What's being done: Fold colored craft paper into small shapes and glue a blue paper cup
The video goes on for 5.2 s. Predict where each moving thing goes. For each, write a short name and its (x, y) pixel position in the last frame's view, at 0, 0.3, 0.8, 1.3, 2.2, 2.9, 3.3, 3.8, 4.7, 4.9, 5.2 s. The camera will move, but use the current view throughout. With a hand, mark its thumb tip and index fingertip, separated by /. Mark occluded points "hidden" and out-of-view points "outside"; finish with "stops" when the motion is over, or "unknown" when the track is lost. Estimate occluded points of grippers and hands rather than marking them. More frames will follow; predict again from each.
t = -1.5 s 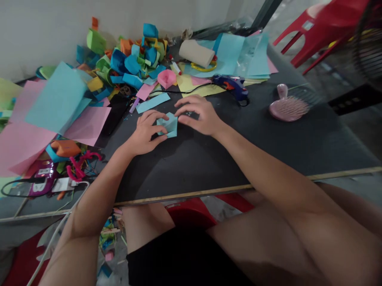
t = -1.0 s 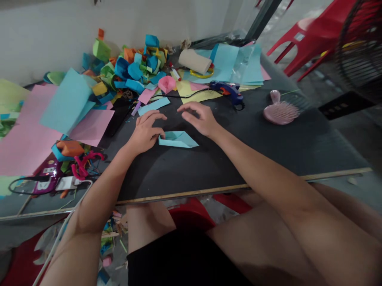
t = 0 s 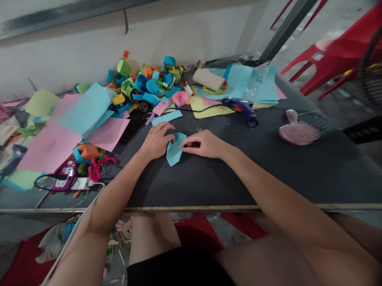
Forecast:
folded light blue paper cup: (175, 149) (177, 147) (180, 151) (180, 153) (179, 139) (170, 129) (169, 135) (177, 133) (174, 124) stops
left hand: (168, 140)/(174, 143) (168, 141)/(178, 144) (178, 149)/(176, 148) (177, 155)/(174, 151) (171, 140)/(172, 140) (168, 134)/(162, 139) (165, 127)/(164, 132) (178, 137)/(172, 130) (173, 127)/(170, 117) (174, 129)/(171, 119) (177, 126)/(169, 118)
right hand: (184, 150)/(180, 149) (186, 143)/(181, 148) (184, 150)/(181, 151) (182, 149)/(182, 153) (185, 139)/(181, 144) (180, 132)/(187, 138) (171, 130)/(180, 135) (180, 125)/(186, 132) (182, 128)/(182, 130) (182, 131)/(182, 131) (181, 135)/(182, 135)

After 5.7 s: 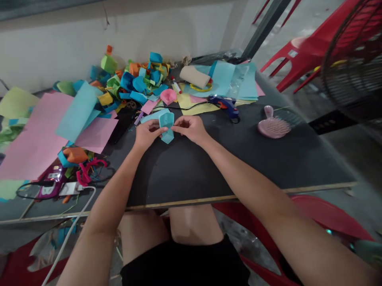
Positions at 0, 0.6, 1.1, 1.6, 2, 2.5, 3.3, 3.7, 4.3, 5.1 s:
folded light blue paper cup: (167, 127) (166, 128) (163, 131) (166, 131) (166, 133) (167, 138) (169, 132) (177, 122) stops
left hand: (167, 127)/(163, 123) (165, 128)/(152, 109) (165, 129)/(155, 112) (159, 132)/(161, 131) (166, 136)/(162, 136) (160, 143)/(159, 149) (161, 143)/(161, 139) (173, 132)/(169, 132) (172, 133)/(168, 130) (177, 132)/(166, 133)
right hand: (169, 127)/(173, 127) (165, 132)/(171, 131) (166, 132)/(165, 133) (169, 131)/(169, 136) (169, 134)/(169, 138) (173, 140)/(169, 142) (173, 146)/(169, 134) (182, 133)/(179, 121) (183, 132)/(180, 128) (182, 132)/(178, 125)

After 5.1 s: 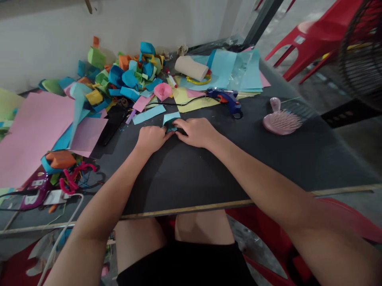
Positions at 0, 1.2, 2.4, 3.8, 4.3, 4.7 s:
folded light blue paper cup: (171, 122) (171, 128) (170, 130) (170, 131) (171, 128) (171, 128)
left hand: (172, 132)/(162, 133) (171, 137)/(160, 143) (169, 129)/(162, 141) (168, 142)/(164, 143) (167, 136)/(166, 141) (162, 141)/(164, 133)
right hand: (177, 132)/(174, 124) (176, 135)/(165, 114) (173, 137)/(169, 131) (174, 137)/(168, 124) (180, 132)/(173, 129) (180, 136)/(173, 130)

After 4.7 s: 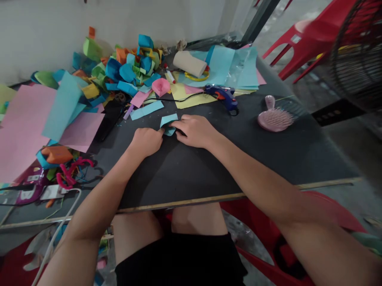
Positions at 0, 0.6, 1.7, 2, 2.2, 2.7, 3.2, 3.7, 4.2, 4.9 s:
folded light blue paper cup: (169, 124) (169, 120) (169, 120) (169, 119) stops
left hand: (160, 137)/(161, 129) (155, 133)/(158, 128) (161, 129)/(163, 126) (161, 128)/(162, 126) (160, 129)/(164, 125) (169, 135)/(165, 125) (169, 132)/(164, 122) (167, 132)/(165, 122) (163, 132)/(166, 121) (166, 128)/(162, 123)
right hand: (178, 132)/(170, 126) (176, 131)/(168, 122) (175, 132)/(167, 127) (176, 131)/(167, 130) (182, 124)/(171, 127) (173, 129)/(168, 124) (174, 128)/(170, 117) (174, 128)/(171, 124) stops

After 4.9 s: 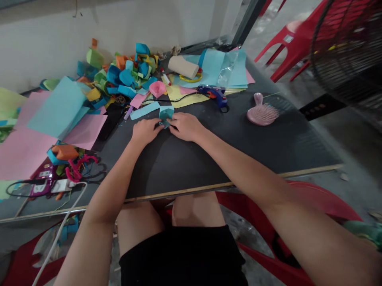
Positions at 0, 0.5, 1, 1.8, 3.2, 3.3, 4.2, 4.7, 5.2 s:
left hand: (163, 126)/(160, 122) (165, 128)/(164, 120) (153, 118)/(156, 111) (157, 121)/(160, 125) (159, 128)/(161, 123) (159, 128)/(161, 123) (162, 129)/(161, 131) stops
right hand: (170, 126)/(167, 122) (169, 127)/(168, 121) (168, 126)/(167, 122) (168, 126)/(167, 124) (169, 127)/(170, 127) (169, 127)/(168, 125) (175, 125)/(171, 123) (175, 127)/(173, 128) (173, 128)/(174, 129)

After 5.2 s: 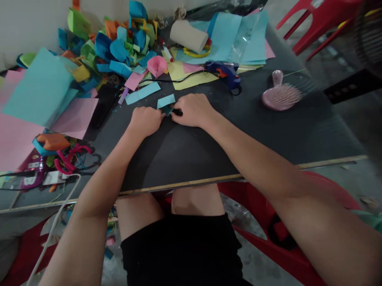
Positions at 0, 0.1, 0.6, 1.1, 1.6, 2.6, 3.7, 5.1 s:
left hand: (163, 115)/(156, 117) (165, 116)/(156, 117) (167, 114)/(156, 116) (162, 109)/(157, 113) (159, 108)/(151, 118) (163, 112)/(155, 122) (165, 120)/(161, 118) (165, 122)/(158, 119)
right hand: (173, 113)/(175, 115) (173, 113)/(175, 115) (173, 114)/(173, 112) (169, 104)/(170, 108) (167, 113)/(160, 92) (164, 117)/(163, 115) stops

